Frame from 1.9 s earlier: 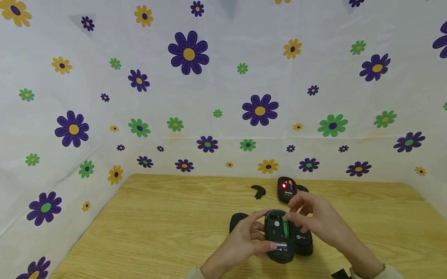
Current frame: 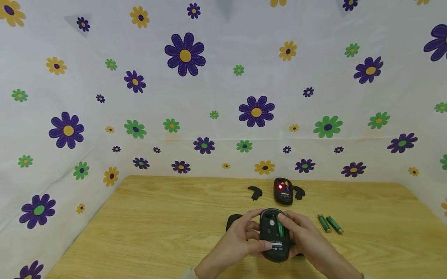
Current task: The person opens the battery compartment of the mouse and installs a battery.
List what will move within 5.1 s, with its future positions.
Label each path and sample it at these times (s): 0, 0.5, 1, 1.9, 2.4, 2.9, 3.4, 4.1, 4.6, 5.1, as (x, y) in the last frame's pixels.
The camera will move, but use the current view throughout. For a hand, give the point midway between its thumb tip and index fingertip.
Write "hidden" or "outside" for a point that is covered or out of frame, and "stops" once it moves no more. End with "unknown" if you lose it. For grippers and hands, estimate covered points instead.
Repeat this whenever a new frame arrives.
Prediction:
black wireless mouse: (275, 235) (274, 235) (274, 236) (264, 221) (253, 210) (243, 203) (235, 196) stops
green AA battery: (281, 227) (281, 229) (280, 229) (269, 213) (259, 203) (248, 195) (240, 189) (237, 186) (236, 188) (236, 190)
left hand: (269, 222) (269, 223) (269, 223) (257, 211) (247, 201) (237, 196) (229, 193) (228, 191) (228, 193) (228, 196)
right hand: (273, 213) (274, 215) (275, 219) (267, 206) (259, 198) (252, 194) (245, 192) (242, 191) (241, 193) (240, 195)

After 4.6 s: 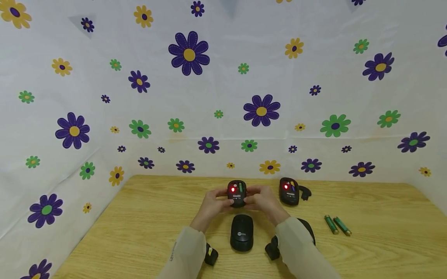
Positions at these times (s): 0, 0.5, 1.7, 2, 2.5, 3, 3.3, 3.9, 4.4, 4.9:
left hand: (232, 193) (232, 196) (226, 198) (232, 199) (252, 203) (266, 208) (272, 212) (278, 215) (283, 219) (283, 223)
right hand: (246, 193) (245, 195) (268, 186) (276, 191) (289, 199) (300, 205) (307, 209) (313, 213) (313, 218) (312, 221)

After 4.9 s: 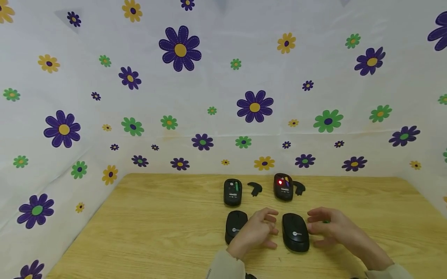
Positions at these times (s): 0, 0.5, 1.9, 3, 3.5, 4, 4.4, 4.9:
black wireless mouse: (295, 232) (295, 232) (292, 228) (292, 225) (292, 225) (288, 220) (290, 224) (289, 226)
left hand: (277, 218) (284, 221) (285, 221) (286, 218) (284, 224) (283, 219) (285, 219) (285, 214)
right hand: (306, 216) (303, 217) (297, 220) (297, 216) (297, 214) stops

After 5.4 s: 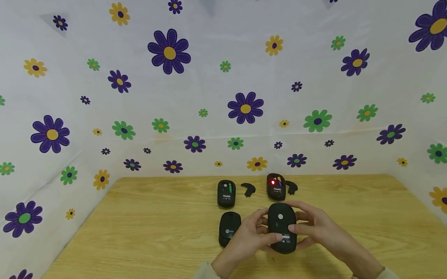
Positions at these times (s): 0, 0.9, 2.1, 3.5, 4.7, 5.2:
black curved battery cover: (288, 210) (288, 212) (287, 207) (297, 203) (301, 220) (300, 224)
right hand: (285, 211) (282, 212) (284, 205) (299, 200) (301, 213) (306, 209)

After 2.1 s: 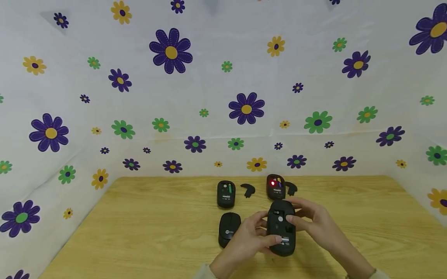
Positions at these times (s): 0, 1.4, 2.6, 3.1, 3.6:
black curved battery cover: (288, 208) (298, 204) (301, 221) (300, 225) (300, 225)
right hand: (284, 206) (300, 201) (301, 214) (306, 209) (321, 203)

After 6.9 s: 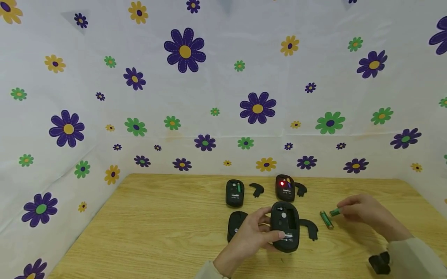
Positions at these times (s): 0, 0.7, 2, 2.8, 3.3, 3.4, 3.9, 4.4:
green AA battery: (338, 211) (338, 200) (319, 206) (306, 212) (303, 214) (301, 215) (298, 220) (294, 220)
right hand: (336, 206) (331, 195) (313, 197) (304, 200) (303, 202) (302, 203) (297, 207) (296, 203)

